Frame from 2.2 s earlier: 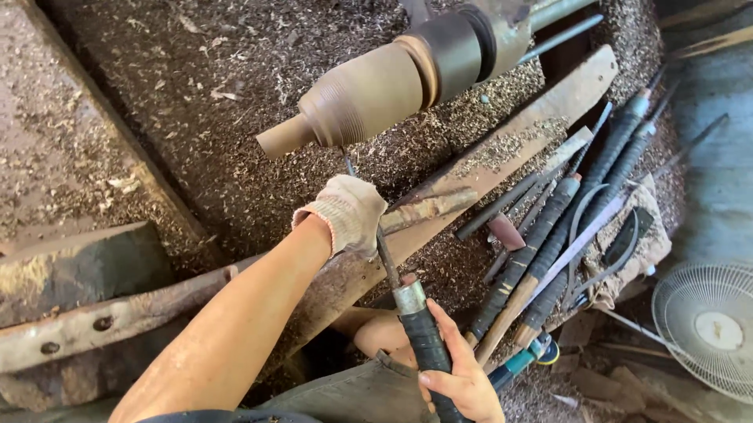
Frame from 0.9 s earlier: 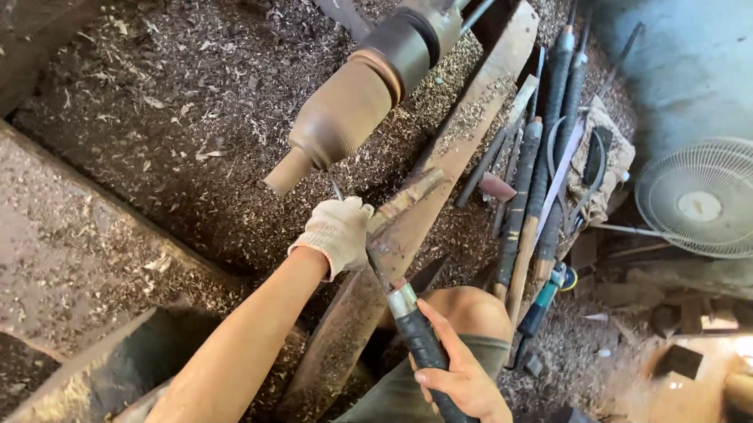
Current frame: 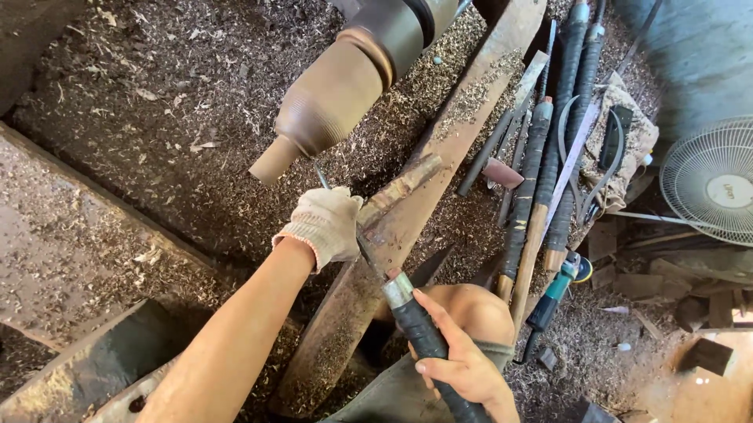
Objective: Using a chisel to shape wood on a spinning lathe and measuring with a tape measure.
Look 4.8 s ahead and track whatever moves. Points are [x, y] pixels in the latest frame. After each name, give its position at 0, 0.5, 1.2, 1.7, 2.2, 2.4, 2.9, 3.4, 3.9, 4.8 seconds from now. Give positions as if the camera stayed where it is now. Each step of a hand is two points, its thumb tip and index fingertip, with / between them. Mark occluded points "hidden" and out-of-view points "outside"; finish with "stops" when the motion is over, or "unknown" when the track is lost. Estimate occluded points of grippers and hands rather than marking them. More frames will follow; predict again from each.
long chisel with black wrapped handle: [397, 288] [391, 293] [395, 289] [401, 287] [386, 296] [385, 300] [390, 295] [395, 291] [395, 288] [376, 303]
right hand: [419, 369]/[416, 294] [403, 381]/[411, 303] [417, 371]/[418, 298] [426, 367]/[421, 294] [395, 381]/[408, 307] [387, 385]/[405, 312] [399, 380]/[410, 302] [416, 375]/[418, 301] [423, 370]/[420, 297] [376, 388]/[401, 313]

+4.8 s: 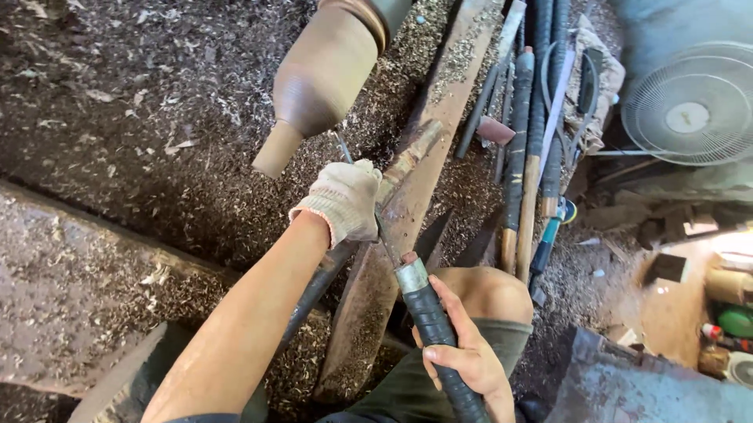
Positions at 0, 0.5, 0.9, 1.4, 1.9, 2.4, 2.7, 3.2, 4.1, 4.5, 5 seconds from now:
long chisel with black wrapped handle: [411, 275] [416, 269] [424, 263] [430, 259] [433, 257] [428, 267] [423, 277] [423, 272] [436, 258] [437, 255] [434, 263]
right hand: [429, 354]/[433, 280] [442, 346]/[437, 275] [458, 336]/[444, 268] [468, 327]/[448, 260] [472, 323]/[452, 258] [458, 340]/[449, 268] [449, 356]/[446, 281] [450, 348]/[444, 275] [476, 325]/[456, 255] [478, 320]/[456, 255] [470, 335]/[454, 266]

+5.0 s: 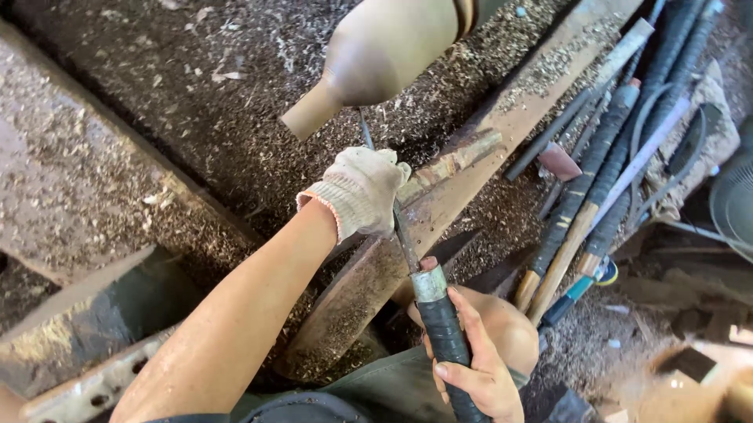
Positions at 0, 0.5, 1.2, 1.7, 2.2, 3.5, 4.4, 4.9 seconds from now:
long chisel with black wrapped handle: [427, 282] [411, 295] [428, 286] [435, 284] [436, 285] [444, 288] [441, 267] [431, 270]
left hand: [380, 223]/[387, 186] [377, 231]/[398, 182] [385, 232]/[387, 188] [387, 236]/[384, 187] [383, 230]/[381, 188] [372, 206]/[396, 152] [371, 216]/[373, 164] [368, 211]/[374, 165]
right hand: [437, 369]/[449, 292] [406, 385]/[435, 307] [444, 372]/[451, 295] [458, 368]/[458, 289] [458, 367]/[460, 290] [480, 366]/[468, 295] [487, 334]/[461, 260] [468, 347]/[450, 274]

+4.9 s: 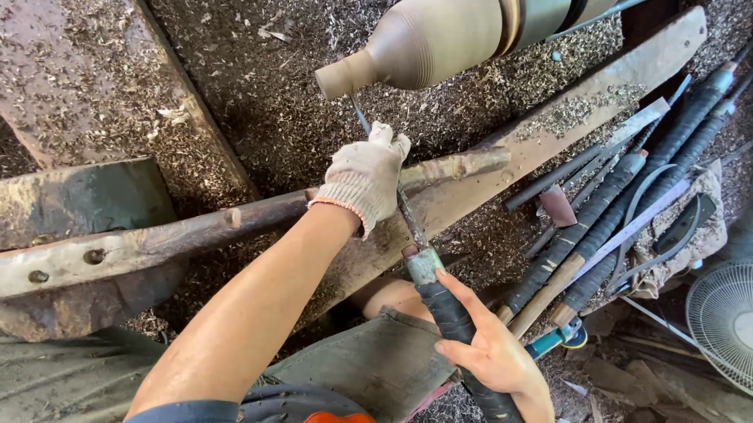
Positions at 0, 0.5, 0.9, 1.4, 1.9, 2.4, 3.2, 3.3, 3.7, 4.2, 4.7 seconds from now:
long chisel with black wrapped handle: [424, 266] [417, 268] [430, 262] [423, 265] [417, 268] [434, 262] [422, 267] [420, 267] [437, 284] [446, 273] [461, 255]
left hand: [379, 191]/[397, 150] [378, 193]/[399, 145] [377, 191]/[385, 157] [380, 193]/[390, 160] [385, 192]/[395, 161] [381, 195]/[386, 165] [387, 193]/[400, 160] [388, 193]/[400, 161] [394, 169]/[409, 140] [389, 168]/[412, 136] [390, 155]/[400, 130]
right hand: [441, 352]/[440, 276] [429, 354]/[434, 275] [456, 340]/[444, 270] [443, 349]/[438, 274] [430, 352]/[434, 276] [462, 339]/[448, 271] [436, 354]/[440, 274] [435, 354]/[439, 276] [459, 374]/[454, 293] [473, 358]/[464, 276] [499, 337]/[477, 264]

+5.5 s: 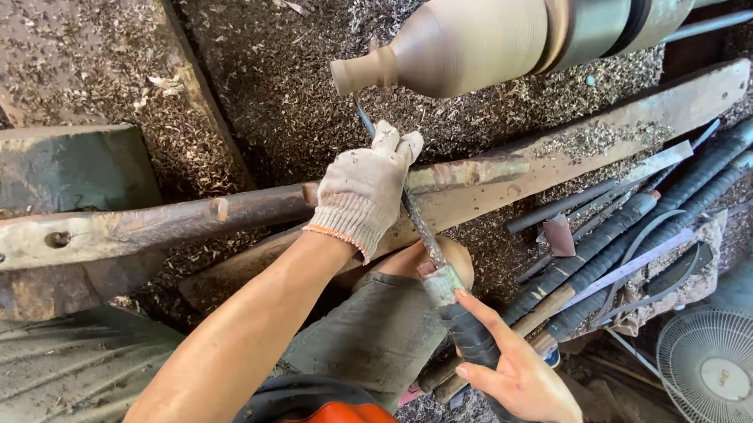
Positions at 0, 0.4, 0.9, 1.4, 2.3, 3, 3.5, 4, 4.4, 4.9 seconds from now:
long chisel with black wrapped handle: [442, 284] [428, 290] [425, 290] [433, 288] [446, 279] [441, 278] [429, 285] [423, 286] [436, 282] [445, 275]
left hand: [399, 164]/[412, 143] [408, 159]/[413, 145] [400, 164]/[410, 138] [393, 164]/[408, 141] [389, 166]/[402, 142] [385, 167]/[400, 142] [396, 161]/[408, 141] [414, 143]/[390, 135] [388, 164]/[398, 141] [381, 169]/[394, 142]
right hand: [463, 376]/[457, 295] [438, 385]/[445, 302] [436, 382]/[443, 304] [450, 375]/[449, 299] [473, 366]/[462, 286] [467, 369]/[457, 288] [445, 377]/[447, 295] [437, 380]/[443, 301] [456, 370]/[450, 292] [472, 360]/[459, 282]

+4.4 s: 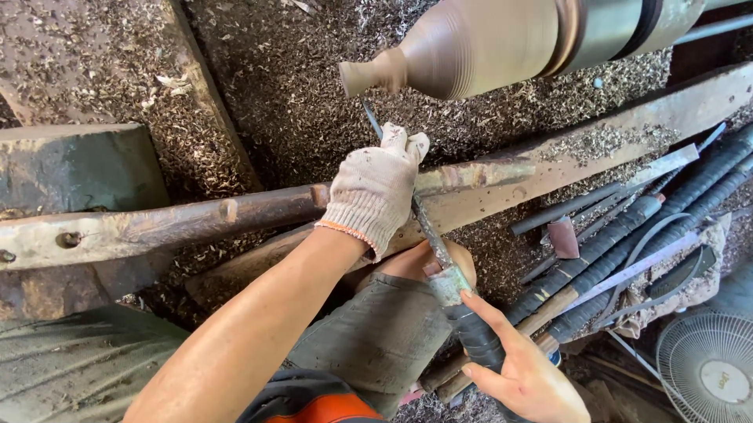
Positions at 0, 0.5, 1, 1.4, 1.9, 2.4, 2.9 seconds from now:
left hand: [404, 166]/[414, 143] [397, 171]/[410, 144] [399, 171]/[415, 140] [402, 167]/[420, 144] [420, 152]/[410, 143] [398, 171]/[407, 148] [398, 170]/[406, 150]
right hand: [468, 372]/[463, 294] [485, 362]/[472, 285] [472, 369]/[464, 290] [452, 376]/[455, 301] [449, 380]/[455, 305] [473, 367]/[465, 289] [482, 364]/[474, 286]

